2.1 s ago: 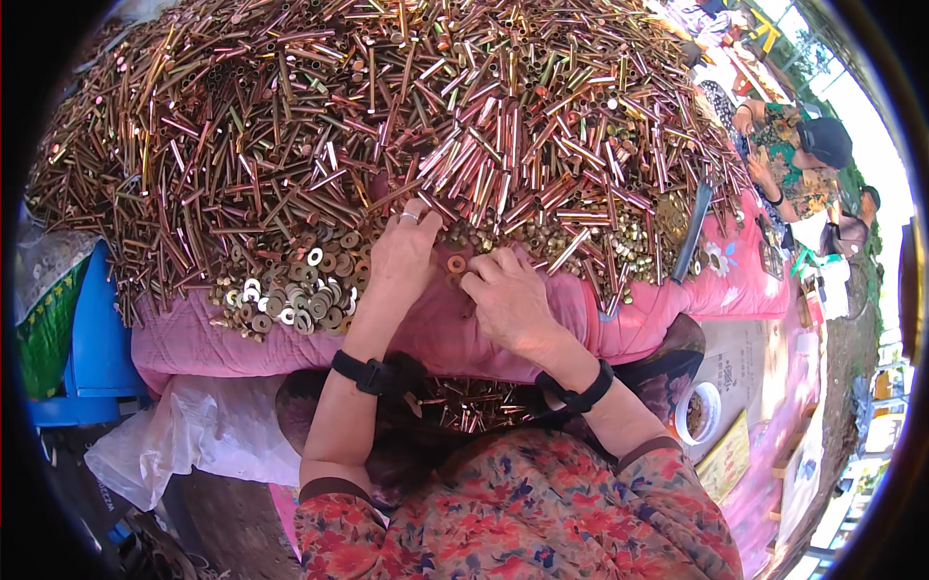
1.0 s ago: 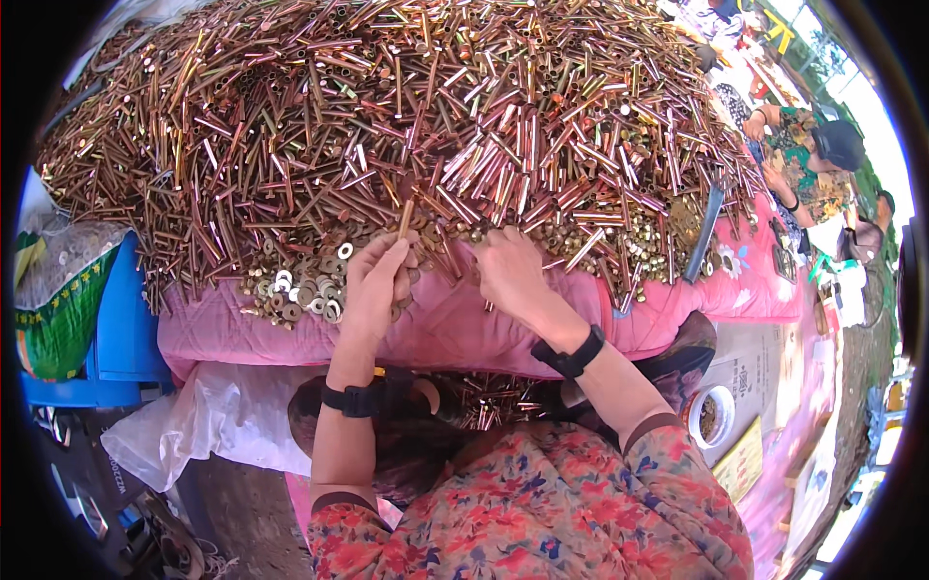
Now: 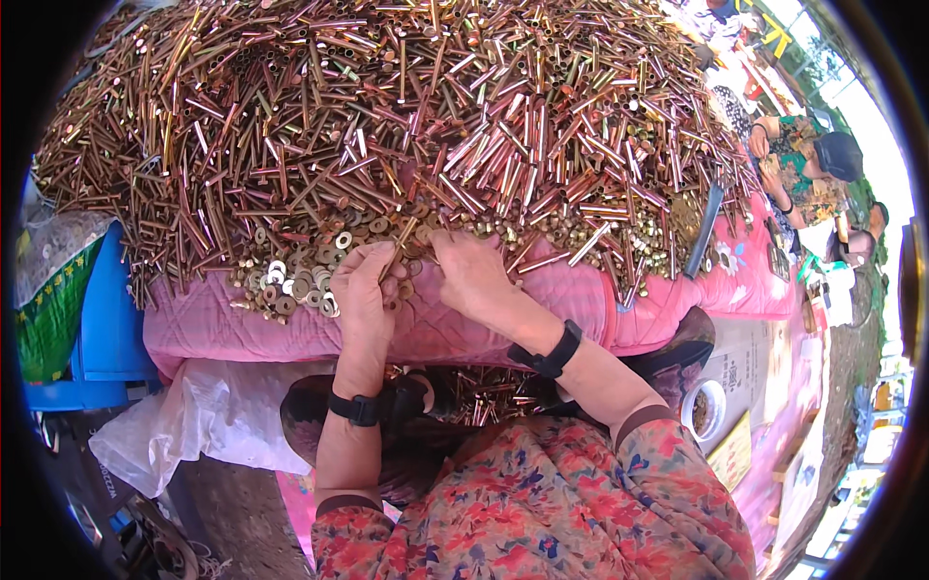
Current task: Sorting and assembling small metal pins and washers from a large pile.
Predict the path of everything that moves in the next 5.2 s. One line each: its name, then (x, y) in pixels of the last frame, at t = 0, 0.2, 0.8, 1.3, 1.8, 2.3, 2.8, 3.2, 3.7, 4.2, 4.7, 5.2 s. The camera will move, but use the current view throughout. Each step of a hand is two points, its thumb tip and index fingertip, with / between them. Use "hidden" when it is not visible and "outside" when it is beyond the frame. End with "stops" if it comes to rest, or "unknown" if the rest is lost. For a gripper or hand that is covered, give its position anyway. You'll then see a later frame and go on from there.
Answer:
long brass-coloured bolt: (404, 236) (412, 253) (450, 256) (434, 250) (454, 253) (467, 267) (470, 273) (471, 273) (472, 275) (475, 283) stops
copper-coloured metal sleeve: hidden (468, 220) (505, 227) (439, 243) (457, 250) (471, 264) (473, 272) (474, 272) (475, 274) (478, 283) stops
small brass nut: hidden hidden hidden hidden hidden (496, 248) (488, 266) (490, 265) (494, 267) (496, 278) stops
left hand: (386, 244)/(389, 247) (401, 251)/(403, 251) (425, 262)/(428, 257) (424, 251)/(433, 250) (438, 259)/(443, 259) (448, 268)/(451, 265) (453, 277)/(451, 273) (453, 279)/(453, 274) (454, 282)/(454, 272) (459, 284)/(459, 279) (464, 289)/(465, 278) (459, 291)/(460, 282)
right hand: (448, 259)/(442, 245) (464, 230)/(466, 219) (489, 233)/(489, 230) (511, 251)/(515, 248) (510, 239)/(522, 228) (506, 248)/(498, 237) (490, 265)/(487, 260) (495, 265)/(491, 256) (493, 266)/(492, 238) (494, 285)/(499, 224) (496, 283)/(501, 219) (498, 289)/(495, 234)

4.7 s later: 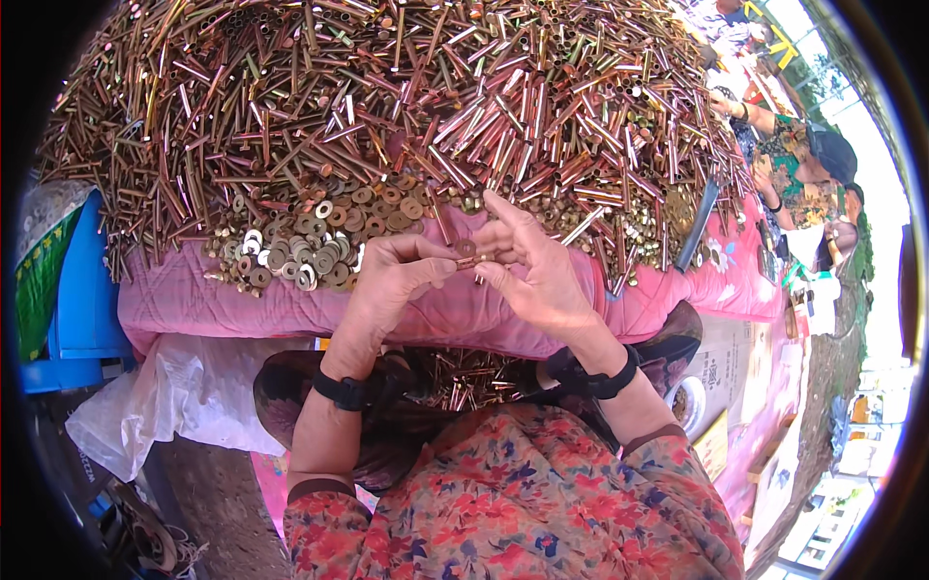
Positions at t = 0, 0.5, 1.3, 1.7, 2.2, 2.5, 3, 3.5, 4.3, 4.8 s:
long brass-coloured bolt: hidden hidden hidden hidden (451, 219) (463, 231) (436, 220) (458, 233) (451, 241) (438, 232)
copper-coloured metal sleeve: (483, 266) (483, 266) (483, 266) (483, 266) (483, 266) (483, 266) (475, 256) (514, 210) (456, 238) (444, 228)
flat metal washer: (466, 248) (466, 248) (466, 248) (466, 248) (477, 207) (479, 215) hidden hidden hidden hidden
left hand: (449, 266)/(450, 255) (444, 269)/(446, 259) (393, 175)/(379, 166) (384, 188)/(373, 178) (433, 226)/(437, 233) (448, 236)/(451, 246) (422, 225)/(422, 243) (437, 241)/(439, 245) (436, 230)/(446, 234) (420, 236)/(419, 233)
right hand: (484, 261)/(493, 194) (485, 268)/(484, 211) (467, 242)/(474, 221) (478, 238)/(481, 223) (484, 224)/(482, 215) (486, 222)/(482, 207) (488, 260)/(480, 247) (530, 205)/(539, 185) (480, 210)/(479, 206) (477, 211)/(476, 202)

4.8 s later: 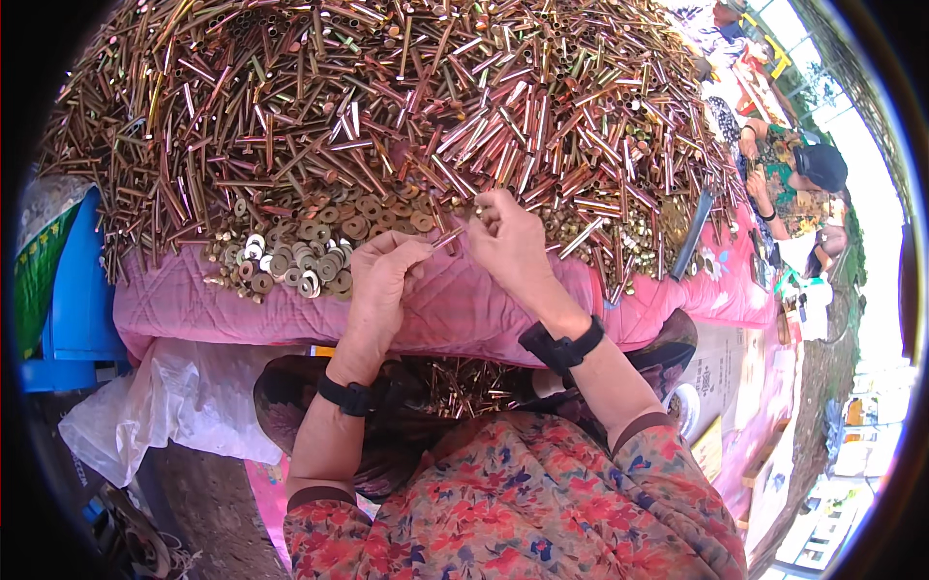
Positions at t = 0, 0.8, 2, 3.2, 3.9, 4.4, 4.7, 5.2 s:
long brass-coloured bolt: (443, 241) (457, 260) (463, 272) hidden hidden hidden hidden hidden
copper-coloured metal sleeve: (449, 236) (461, 259) (465, 272) hidden hidden hidden hidden hidden
small brass nut: (479, 212) (481, 254) (488, 268) hidden hidden hidden hidden hidden
long brass-coloured bolt: hidden hidden hidden hidden (423, 214) (455, 239) (450, 233) (449, 235)
flat metal washer: hidden hidden hidden hidden hidden (473, 223) (448, 244) hidden
left hand: (425, 244)/(424, 241) (437, 262)/(432, 263) (450, 268)/(445, 269) (387, 198)/(375, 184) (408, 225)/(419, 228) (444, 237)/(446, 251) (437, 235)/(442, 244) (428, 237)/(428, 242)
right hand: (480, 221)/(479, 211) (480, 254)/(481, 255) (489, 267)/(502, 207) (510, 248)/(512, 234) (474, 227)/(477, 218) (475, 227)/(483, 225) (463, 256)/(470, 243) (516, 214)/(521, 205)

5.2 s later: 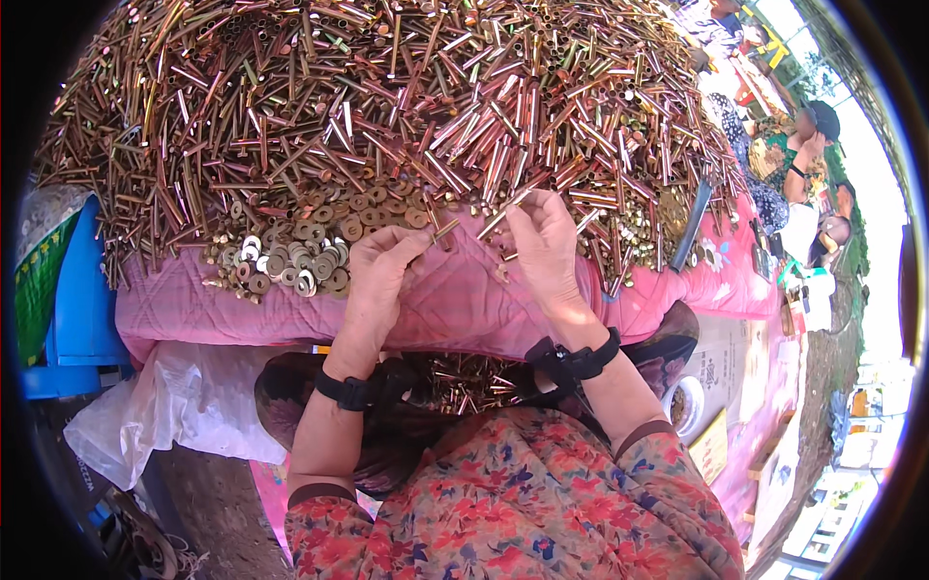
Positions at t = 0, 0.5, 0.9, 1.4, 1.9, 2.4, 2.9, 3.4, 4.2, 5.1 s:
long brass-coloured bolt: (443, 231) (460, 238) (458, 241) (442, 239) (446, 245) (449, 249) (448, 250) (441, 256) (456, 255) (454, 261)
copper-coloured metal sleeve: (502, 215) (504, 221) (481, 231) (447, 235) (452, 241) (455, 244) (454, 247) (449, 250) (460, 253) (456, 261)
small brass nut: hidden hidden hidden hidden (491, 225) (480, 233) (473, 238) (487, 221) (480, 247) (476, 257)
left hand: (422, 233)/(422, 238) (437, 245)/(435, 243) (444, 240)/(446, 237) (428, 236)/(427, 236) (431, 244)/(428, 243) (433, 246)/(431, 248) (435, 246)/(431, 250) (432, 245)/(431, 248) (437, 254)/(435, 253) (442, 255)/(435, 257)
right hand: (510, 208)/(515, 199) (523, 212)/(528, 201) (505, 218)/(509, 208) (504, 245)/(507, 235) (496, 234)/(498, 233) (491, 235)/(482, 224) (481, 242)/(471, 220) (496, 230)/(494, 221) (480, 244)/(483, 249) (475, 256)/(488, 262)

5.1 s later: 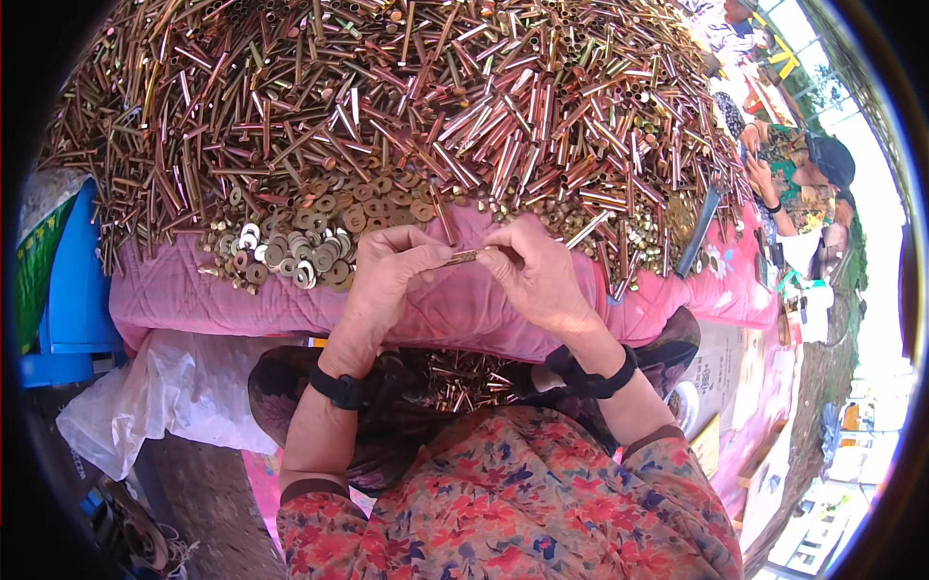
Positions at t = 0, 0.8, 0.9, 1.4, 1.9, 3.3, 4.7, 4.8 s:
long brass-coloured bolt: (459, 258) (471, 336) (471, 336) hidden hidden hidden hidden hidden
copper-coloured metal sleeve: (462, 258) (474, 338) (474, 338) hidden hidden hidden hidden hidden
small brass nut: (482, 255) (499, 352) (499, 352) hidden hidden hidden hidden hidden
long brass-coloured bolt: hidden hidden hidden hidden (397, 192) (436, 228) (457, 232) (457, 233)
copper-coloured metal sleeve: (446, 223) (446, 223) (446, 223) (446, 223) hidden hidden (500, 215) (487, 221)
flat metal washer: hidden hidden hidden hidden hidden (472, 203) (448, 238) (450, 239)
left hand: (446, 251)/(439, 253) (460, 305)/(464, 298) (428, 229)/(428, 215) (354, 182)/(346, 169) (382, 208)/(393, 190) (441, 240)/(438, 214) (436, 239)/(438, 234) (435, 238)/(438, 233)
right hand: (481, 253)/(493, 260) (484, 258)/(496, 276) (483, 249)/(497, 264) (467, 211)/(473, 212) (443, 221)/(444, 203) (471, 207)/(475, 208) (524, 207)/(517, 204) (520, 210)/(511, 209)

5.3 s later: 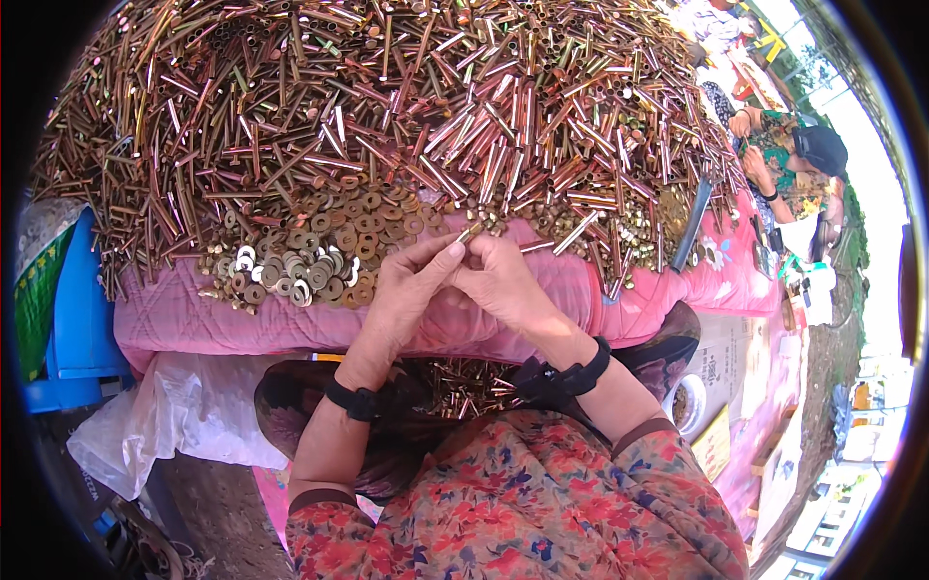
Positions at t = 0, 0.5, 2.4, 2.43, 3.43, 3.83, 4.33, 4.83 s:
long brass-coloured bolt: (462, 239) (423, 224) (451, 261) (452, 262) (454, 264) (454, 265) (454, 269) hidden
copper-coloured metal sleeve: (467, 235) (429, 219) (454, 261) (454, 261) (457, 263) (455, 266) (456, 270) hidden
left hand: (451, 246)/(459, 232) (413, 231)/(417, 241) (433, 265)/(431, 264) (434, 265)/(431, 264) (437, 266)/(433, 264) (442, 269)/(437, 267) (443, 270)/(440, 271) (381, 175)/(363, 154)
right hand: (445, 264)/(440, 263) (465, 235)/(469, 221) (473, 259)/(469, 246) (474, 259)/(470, 247) (470, 254)/(477, 257) (468, 251)/(474, 263) (471, 263)/(479, 268) (452, 255)/(466, 260)

